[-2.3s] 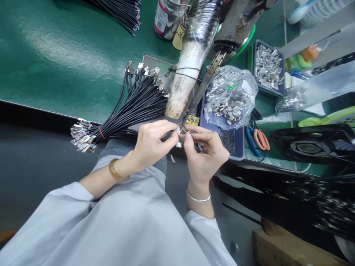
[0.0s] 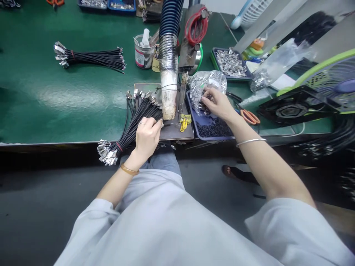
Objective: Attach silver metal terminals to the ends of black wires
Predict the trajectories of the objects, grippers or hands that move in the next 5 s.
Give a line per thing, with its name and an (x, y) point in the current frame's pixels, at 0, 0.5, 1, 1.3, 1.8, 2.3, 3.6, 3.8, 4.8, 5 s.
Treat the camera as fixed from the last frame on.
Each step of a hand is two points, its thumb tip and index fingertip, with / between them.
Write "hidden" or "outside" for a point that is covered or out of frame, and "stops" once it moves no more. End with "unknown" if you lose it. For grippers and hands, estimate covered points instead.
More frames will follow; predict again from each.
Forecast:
black wire with metal end: (164, 124) (172, 134) (167, 137) (167, 135) (169, 136) (168, 136) (167, 131) stops
silver metal terminal: hidden (226, 103) (205, 115) (210, 115) (187, 132) (182, 132) (181, 126) stops
left hand: (161, 123)/(161, 123) (170, 134)/(171, 135) (180, 138)/(176, 142) (180, 136)/(175, 137) (186, 136)/(179, 140) (189, 134)/(179, 141) (179, 128)/(180, 131) (179, 127)/(180, 131) (177, 128)/(182, 129) (176, 128)/(182, 130)
right hand: (199, 99)/(201, 99) (222, 102)/(225, 106) (205, 116)/(209, 118) (211, 115)/(215, 118) (188, 133)/(189, 136) (185, 136)/(184, 135) (182, 132)/(181, 135) (182, 131)/(181, 134) (182, 129)/(183, 132) (181, 129)/(183, 132)

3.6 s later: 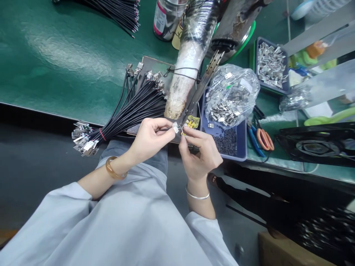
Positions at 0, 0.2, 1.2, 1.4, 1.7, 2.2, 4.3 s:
black wire with metal end: (164, 129) (164, 129) (164, 130) (164, 129) (164, 131) (165, 129) (160, 142)
silver metal terminal: (182, 129) (183, 129) (184, 130) (184, 130) (184, 133) (185, 130) (182, 149)
left hand: (179, 130)/(180, 135) (180, 130)/(180, 135) (177, 130)/(183, 133) (176, 130)/(182, 134) (176, 133)/(181, 136) (178, 131)/(182, 133) (176, 147)/(173, 150)

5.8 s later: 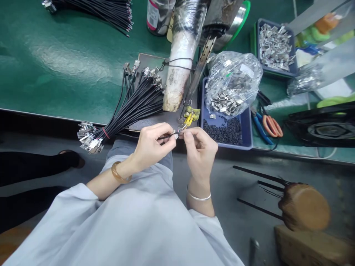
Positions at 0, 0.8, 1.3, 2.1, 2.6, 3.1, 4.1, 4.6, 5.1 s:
black wire with metal end: (166, 137) (163, 135) (167, 130) (167, 130) (166, 128) (168, 146) hidden hidden hidden
silver metal terminal: (183, 134) (185, 133) (183, 132) (182, 127) (181, 128) (180, 148) hidden hidden hidden
silver metal terminal: hidden hidden hidden hidden hidden hidden (213, 130) (182, 127) (179, 129)
left hand: (172, 134)/(170, 143) (175, 135)/(178, 139) (174, 127)/(178, 134) (172, 123)/(177, 132) (173, 124)/(177, 132) (171, 145)/(176, 150) (167, 131)/(174, 133) (177, 131)/(177, 134) (177, 135)/(174, 143)
right hand: (185, 131)/(180, 138) (197, 138)/(198, 128) (186, 131)/(185, 134) (185, 126)/(185, 131) (185, 127)/(184, 132) (193, 138)/(198, 140) (216, 123)/(223, 131) (184, 129)/(182, 131) (180, 133)/(177, 133)

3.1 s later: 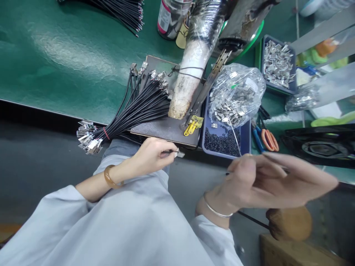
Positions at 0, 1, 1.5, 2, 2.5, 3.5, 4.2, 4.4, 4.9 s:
black wire with metal end: hidden (166, 140) (165, 135) (165, 138) (165, 137) (168, 129) stops
silver metal terminal: hidden (216, 141) (185, 134) (182, 136) (190, 131) (186, 129) stops
left hand: (172, 151)/(176, 156) (171, 138)/(177, 140) (180, 138)/(179, 141) (180, 142)/(175, 150) (179, 141)/(179, 143) (179, 130)/(182, 135) (178, 131)/(183, 134) stops
right hand: (194, 146)/(199, 148) (219, 134)/(226, 143) (187, 137)/(185, 138) (182, 140)/(180, 140) (197, 137)/(192, 136) (185, 134)/(185, 139) stops

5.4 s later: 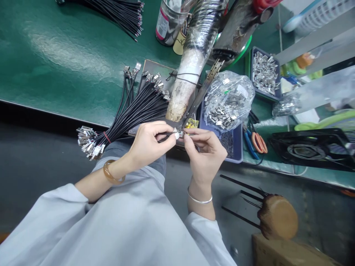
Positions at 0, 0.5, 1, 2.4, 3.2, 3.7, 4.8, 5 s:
black wire with metal end: (165, 134) (165, 131) (166, 132) (166, 134) (166, 132) (166, 133) (167, 142) (167, 138)
silver metal terminal: (183, 134) (185, 130) (185, 132) (184, 136) (185, 133) (186, 133) (185, 150) (186, 142)
left hand: (174, 134)/(176, 142) (176, 132)/(182, 134) (177, 134)/(183, 135) (179, 136)/(183, 139) (175, 132)/(180, 134) (174, 133)/(178, 135) (179, 148)/(177, 151) (180, 142)/(178, 145)
right hand: (184, 135)/(186, 140) (183, 133)/(183, 138) (184, 136)/(184, 142) (185, 138)/(185, 143) (184, 134)/(184, 141) (184, 136)/(184, 142) (206, 130)/(208, 133) (201, 132)/(204, 133)

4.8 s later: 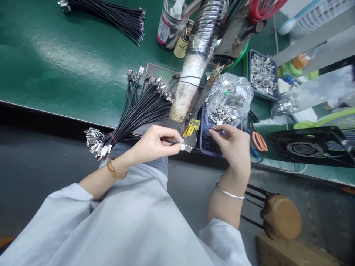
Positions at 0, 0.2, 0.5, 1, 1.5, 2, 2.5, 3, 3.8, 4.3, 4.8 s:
silver metal terminal: (189, 149) (189, 141) (188, 138) (188, 135) (187, 134) (187, 141) (188, 135) (187, 135) (185, 136) stops
left hand: (183, 147)/(181, 150) (184, 141)/(181, 144) (177, 140)/(180, 142) (178, 139)/(173, 142) (177, 139)/(173, 142) (181, 143)/(179, 146) (179, 136)/(181, 142) (179, 131)/(182, 137) (180, 133)/(182, 139) (180, 130)/(182, 136) (180, 132)/(181, 139)
right hand: (208, 130)/(210, 133) (203, 131)/(206, 133) (206, 132)/(210, 135) (191, 139)/(193, 140) (187, 138)/(188, 140) (191, 137)/(189, 139) (212, 141)/(216, 136) (188, 135)/(189, 139) (186, 137)/(185, 140) (186, 132)/(184, 136) (184, 135)/(183, 139)

